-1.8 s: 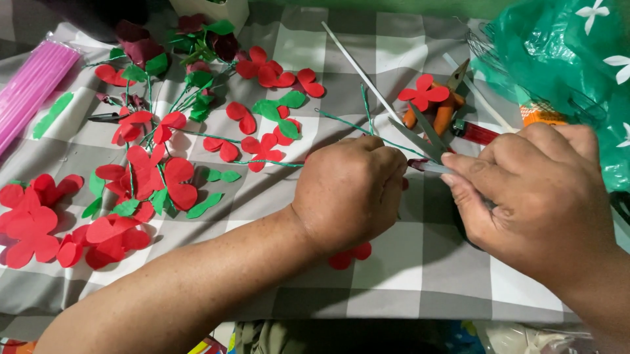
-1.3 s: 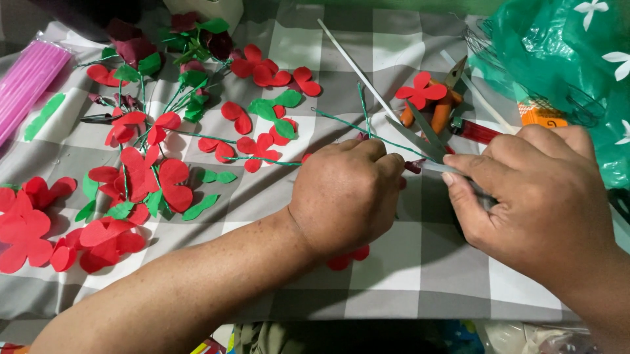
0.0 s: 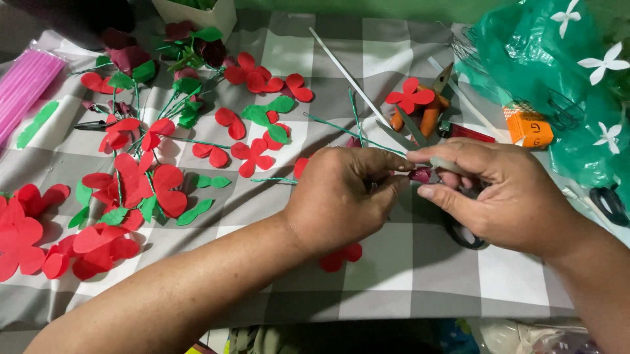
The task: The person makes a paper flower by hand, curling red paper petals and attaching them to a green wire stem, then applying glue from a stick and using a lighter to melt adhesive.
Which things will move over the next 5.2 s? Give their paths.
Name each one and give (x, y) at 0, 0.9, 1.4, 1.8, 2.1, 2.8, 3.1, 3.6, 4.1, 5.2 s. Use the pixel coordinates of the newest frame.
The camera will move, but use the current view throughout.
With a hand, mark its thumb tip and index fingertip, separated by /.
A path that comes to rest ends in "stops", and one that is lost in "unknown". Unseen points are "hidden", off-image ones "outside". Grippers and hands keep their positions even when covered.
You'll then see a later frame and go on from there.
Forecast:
maroon paper flower bud on green wire stem: (418, 175) (414, 182) (415, 173) (401, 160) (407, 168) (417, 170) (423, 178) (414, 189) (431, 181) (433, 198)
short translucent glue stick: (448, 165) (482, 186) (465, 172) (461, 165) (431, 175) (505, 181) (458, 213) (416, 205) (551, 189) (447, 220)
left hand: (395, 181)/(418, 170) (402, 182)/(411, 187) (410, 183)/(414, 171) (392, 168)/(398, 159) (397, 176)/(402, 165) (410, 179)/(414, 169) (410, 186)/(416, 175) (374, 212)/(415, 189) (416, 190)/(425, 180) (418, 208)/(432, 196)
right hand: (424, 192)/(410, 157) (433, 205)/(422, 182) (412, 200)/(413, 161) (456, 183)/(453, 168) (442, 182)/(412, 187) (448, 186)/(458, 169) (435, 191)/(441, 174) (429, 205)/(430, 190) (515, 168)/(515, 201) (443, 200)/(446, 198)

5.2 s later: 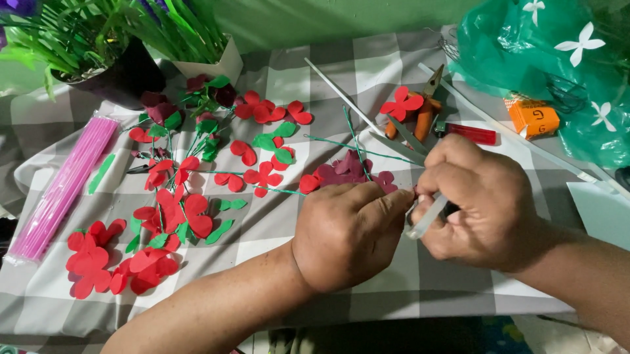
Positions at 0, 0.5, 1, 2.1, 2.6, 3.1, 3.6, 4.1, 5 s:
maroon paper flower bud on green wire stem: (413, 195) (413, 189) (412, 190) (417, 203) (412, 201) (408, 187) (406, 188) (300, 110) (340, 133)
short translucent glue stick: (430, 214) (545, 90) (473, 215) (447, 178) (455, 232) (502, 146) (455, 192) (550, 90) (491, 207)
left hand: (399, 206)/(411, 194) (398, 198)/(403, 192) (399, 198)/(405, 191) (408, 210)/(409, 205) (405, 208)/(408, 200) (397, 194)/(401, 190) (392, 198)/(397, 192) (289, 119)/(292, 114) (324, 142)/(323, 148)
right hand: (424, 196)/(427, 194) (533, 120)/(531, 140) (432, 198)/(427, 182) (458, 181)/(453, 166) (429, 207)/(420, 193) (475, 153)/(479, 165) (402, 205)/(405, 212) (510, 107)/(519, 90) (457, 188)/(490, 193)

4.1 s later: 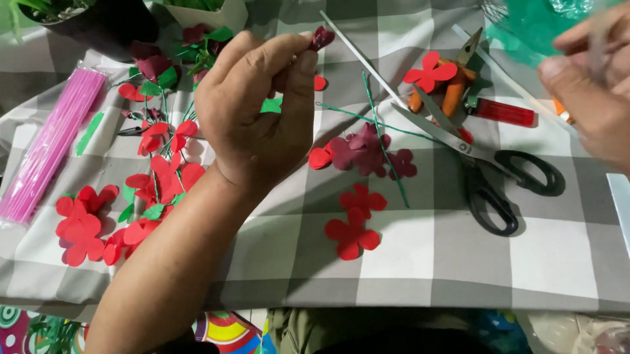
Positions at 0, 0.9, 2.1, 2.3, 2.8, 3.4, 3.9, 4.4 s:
maroon paper flower bud on green wire stem: (321, 38) (361, 76) (411, 140) (408, 139) (433, 133) (427, 145) (425, 149) (403, 125)
short translucent glue stick: (598, 44) (509, 174) hidden hidden (481, 132) stops
left hand: (307, 50)/(311, 44) (341, 86)/(340, 93) (384, 143)/(401, 135) (378, 139)/(399, 125) (392, 138)/(399, 127) (397, 147)/(407, 132) (393, 146)/(407, 141) (392, 137)/(397, 120)
right hand: (549, 64)/(564, 43) (475, 153)/(511, 160) (415, 141)/(420, 126) (418, 139)/(423, 131) (419, 149)/(426, 100) (417, 150)/(426, 136) (415, 153)/(418, 143) (441, 127)/(448, 96)

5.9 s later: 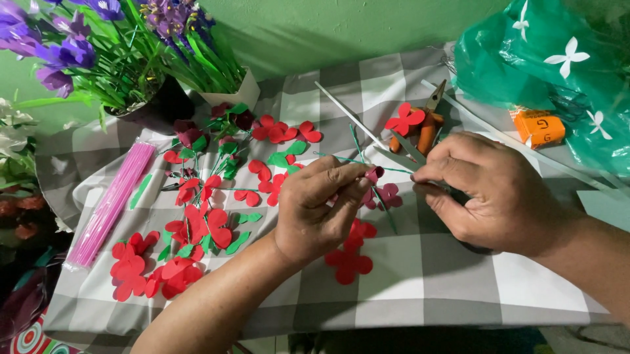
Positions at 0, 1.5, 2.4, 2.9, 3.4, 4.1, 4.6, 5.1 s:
maroon paper flower bud on green wire stem: (373, 174) (350, 169) (338, 179) (340, 184) (336, 195) (340, 192) (338, 181) (322, 176)
left hand: (365, 180)/(370, 174) (339, 172)/(342, 164) (327, 177)/(310, 189) (334, 188)/(320, 192) (326, 199)/(327, 194) (327, 194)/(328, 192) (328, 191)/(327, 183) (310, 188)/(315, 188)
right hand: (423, 187)/(417, 178) (494, 228)/(480, 216) outside unknown

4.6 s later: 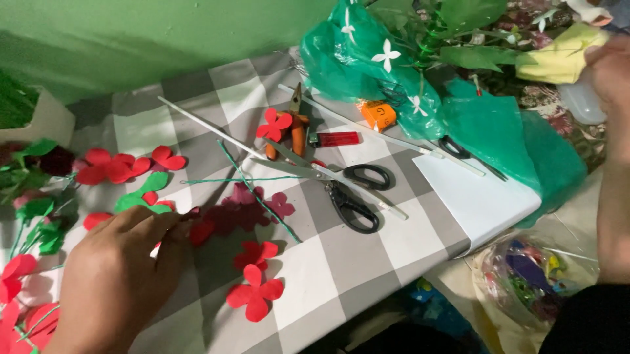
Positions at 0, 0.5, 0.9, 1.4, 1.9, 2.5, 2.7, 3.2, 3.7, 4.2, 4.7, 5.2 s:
maroon paper flower bud on green wire stem: (192, 213) (167, 214) (122, 213) (150, 230) (120, 289) (110, 293) (88, 305) (266, 198) (278, 196) (268, 197) (263, 200) (263, 196)
left hand: (181, 229)/(178, 220) (155, 233)/(162, 231) (114, 230)/(117, 222) (135, 240)/(142, 233) (241, 283)/(237, 281) (239, 291)/(237, 280) (206, 286)/(220, 268) (252, 212)/(255, 216) (256, 215)/(265, 209) (253, 215)/(263, 204) (247, 213)/(258, 207) (242, 210)/(253, 200)
right hand: (581, 49)/(588, 43) (445, 141)/(456, 128) (317, 209)/(326, 204) (312, 193)/(310, 189) (308, 219)/(313, 218) (306, 216)/(311, 218) (299, 204)/(300, 204) (288, 200)/(298, 198) (303, 192)/(297, 194) (301, 200)/(298, 197) (271, 207)/(281, 204) (285, 188)/(274, 189)

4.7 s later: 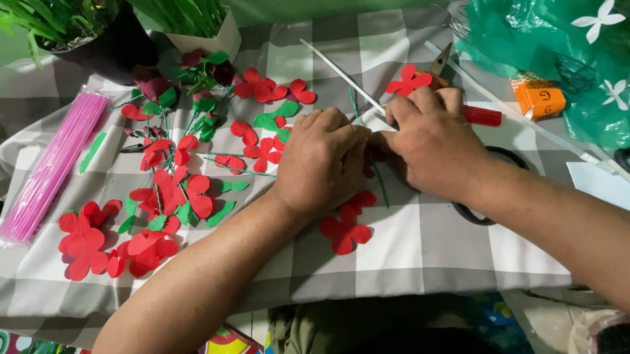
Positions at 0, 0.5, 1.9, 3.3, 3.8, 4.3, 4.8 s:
short translucent glue stick: (506, 233) (506, 233) (506, 233) (534, 158) (520, 133) (491, 112) (491, 112)
right hand: (376, 147)/(385, 149) (396, 133)/(385, 130) (496, 80)/(495, 75) (511, 142)/(532, 148) (502, 130)/(519, 140) (479, 135)/(503, 116) (488, 116)/(514, 140)

